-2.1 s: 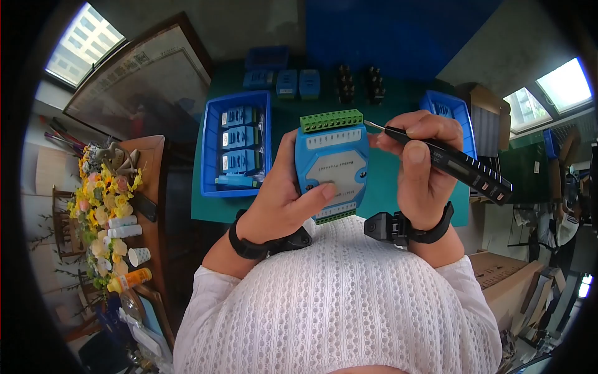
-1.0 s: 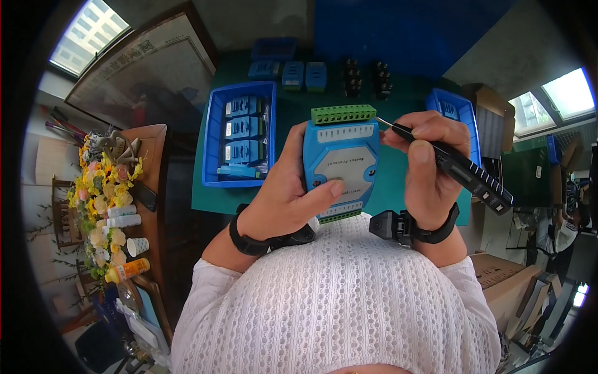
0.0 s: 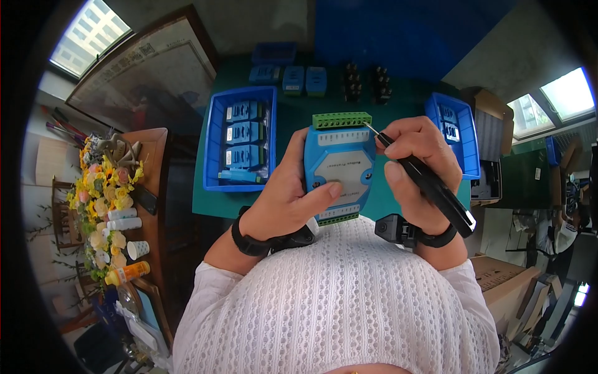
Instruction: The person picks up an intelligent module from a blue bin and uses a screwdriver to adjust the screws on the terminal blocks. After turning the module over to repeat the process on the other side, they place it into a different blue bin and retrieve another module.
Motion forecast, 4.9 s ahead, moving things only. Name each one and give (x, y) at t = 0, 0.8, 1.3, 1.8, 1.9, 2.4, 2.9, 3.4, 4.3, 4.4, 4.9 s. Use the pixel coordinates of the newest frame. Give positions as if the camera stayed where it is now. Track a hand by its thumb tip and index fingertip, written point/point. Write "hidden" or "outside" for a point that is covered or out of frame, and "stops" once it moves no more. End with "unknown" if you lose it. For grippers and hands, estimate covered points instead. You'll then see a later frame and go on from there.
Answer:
blue module with green terminal blocks: (340, 169) (340, 171) (343, 172) (344, 172) (344, 172) (344, 174) (344, 175) (344, 175) (345, 175) (345, 174) (337, 155)
black tester screwdriver: (425, 180) (420, 187) (421, 189) (423, 188) (423, 188) (418, 190) (406, 196) (405, 196) (403, 203) (403, 202) (474, 176)
left hand: (342, 186)/(330, 132) (343, 189)/(332, 134) (344, 189)/(332, 133) (343, 190)/(332, 133) (342, 191)/(332, 133) (343, 192)/(330, 134) (342, 193)/(332, 136) (344, 194)/(332, 135) (344, 195)/(334, 136) (344, 195)/(334, 136) (332, 175)/(334, 144)
right hand: (384, 165)/(392, 151) (383, 168)/(385, 156) (377, 167)/(384, 154) (374, 163)/(382, 152) (372, 164)/(381, 151) (369, 163)/(378, 154) (367, 167)/(367, 165) (367, 167)/(366, 165) (369, 174)/(365, 177) (368, 175)/(362, 177) (482, 181)/(440, 154)

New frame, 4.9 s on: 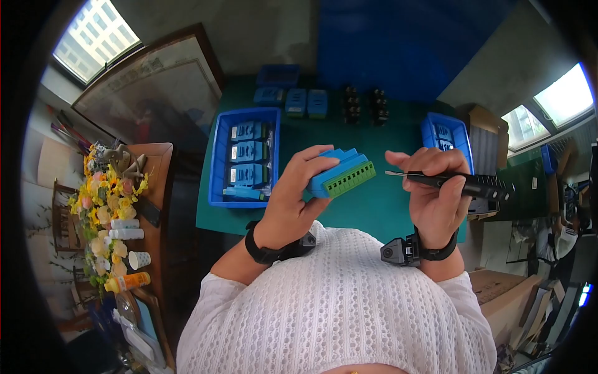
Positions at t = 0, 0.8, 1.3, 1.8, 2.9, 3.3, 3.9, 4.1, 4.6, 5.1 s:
black tester screwdriver: (455, 183) (456, 191) (457, 191) (451, 186) (444, 199) (445, 197) (441, 195) stops
left hand: (333, 190)/(334, 162) (334, 189)/(346, 171) (334, 187)/(348, 169) (336, 193)/(345, 168) (335, 194)/(340, 172) (336, 197)/(340, 176) (334, 192)/(342, 173) (333, 191)/(342, 172) (332, 189)/(343, 171) (332, 187)/(344, 167)
right hand: (461, 187)/(425, 167) (429, 184)/(416, 180) (427, 183)/(418, 179) (421, 178)/(415, 177) (404, 189)/(405, 187) (411, 189)/(409, 186) (405, 188)/(403, 185) (398, 190)/(400, 186) (395, 192)/(395, 187) (408, 182)/(407, 183)

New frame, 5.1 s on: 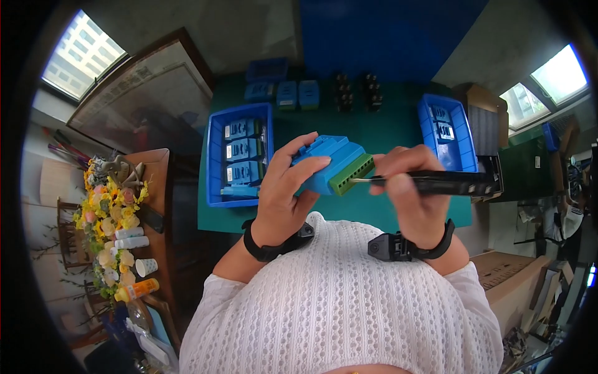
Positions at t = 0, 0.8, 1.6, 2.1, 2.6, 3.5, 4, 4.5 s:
blue module with green terminal blocks: (334, 165) (336, 164) (339, 160) (332, 155) (349, 162) (452, 161) (444, 158) (447, 150)
black tester screwdriver: (430, 182) (433, 181) (426, 188) (449, 182) (440, 194) (472, 175) (454, 157) (459, 154)
left hand: (322, 180)/(329, 159) (322, 182)/(330, 159) (325, 178)/(336, 155) (325, 153)/(336, 145) (347, 157)/(346, 151) (413, 178)/(422, 131) (314, 176)/(312, 162) (329, 172)/(326, 158)
right hand: (396, 170)/(396, 171) (399, 183)/(399, 169) (383, 189)/(389, 177) (433, 156)/(423, 148) (423, 174)/(416, 170) (455, 176)/(472, 160) (453, 166)/(452, 148) (460, 152)/(462, 144)

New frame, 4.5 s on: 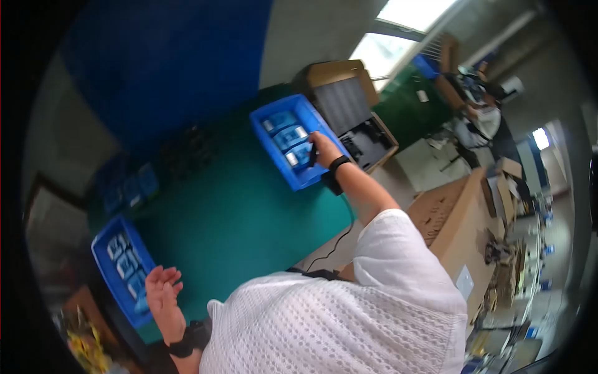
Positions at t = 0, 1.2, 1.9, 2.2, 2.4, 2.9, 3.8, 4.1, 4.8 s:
black tester screwdriver: (313, 154) hidden hidden hidden hidden (222, 221) (240, 237) (241, 231) (237, 243)
blue module with green terminal blocks: (142, 304) (142, 304) (142, 304) (142, 304) (142, 304) (142, 304) (142, 304) (142, 304) (121, 288)
left hand: (165, 282)/(160, 266) (154, 293)/(153, 274) (116, 331)/(104, 303) (104, 342)/(93, 333) (121, 337)/(109, 328) unknown

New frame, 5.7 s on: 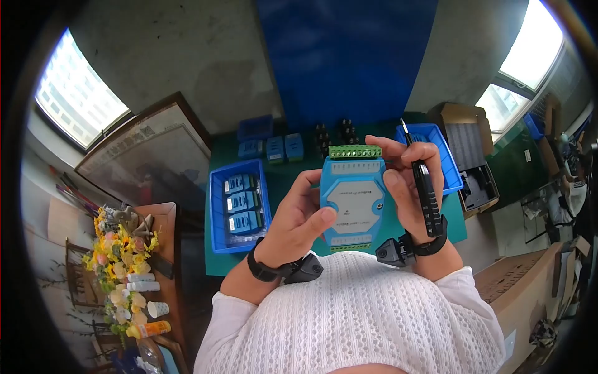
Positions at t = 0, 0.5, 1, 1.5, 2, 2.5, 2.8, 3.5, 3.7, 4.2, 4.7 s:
black tester screwdriver: (422, 185) (420, 186) (419, 200) (421, 209) (429, 204) (436, 196) (434, 202) hidden hidden hidden hidden
blue module with green terminal blocks: (352, 198) (352, 194) (353, 187) (351, 196) (340, 193) (337, 194) (335, 193) (315, 184) (319, 185) (296, 197) (262, 208)
left hand: (333, 210)/(334, 174) (341, 206)/(339, 167) (342, 210)/(336, 170) (339, 216)/(337, 178) (331, 211)/(324, 179) (329, 209)/(324, 184) (328, 207)/(322, 182) (307, 197)/(297, 171) (310, 196)/(305, 169) (287, 208)/(282, 179) (254, 217)/(246, 191)
right hand: (389, 177)/(404, 156) (385, 180)/(401, 158) (376, 204)/(406, 184) (374, 211)/(407, 198) (410, 204)/(416, 172) (426, 191)/(409, 191) (416, 197)/(399, 193) unknown

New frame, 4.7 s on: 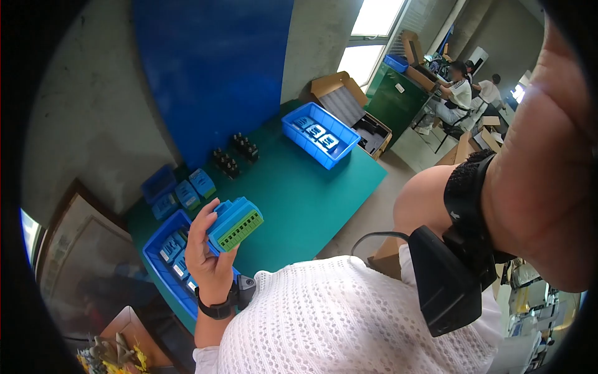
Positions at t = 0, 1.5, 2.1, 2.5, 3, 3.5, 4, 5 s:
black tester screwdriver: hidden (359, 111) (396, 111) (395, 111) (392, 113) (389, 117) (385, 123) (384, 127)
blue module with green terminal blocks: (235, 224) (271, 174) (325, 158) (324, 156) (326, 154) (323, 155) (320, 157) hidden
left hand: (231, 239)/(215, 213) (276, 200)/(253, 172) (319, 181)/(316, 151) (311, 178)/(322, 147) (313, 175)/(325, 143) (311, 176)/(321, 146) (309, 179)/(319, 148) unknown
right hand: (577, 140)/(571, 97) (344, 114)/(333, 118) (386, 113)/(372, 117) (381, 118)/(372, 120) (377, 121)/(371, 124) (372, 127)/(365, 128) (366, 134)/(362, 134) (366, 141)/(361, 140)

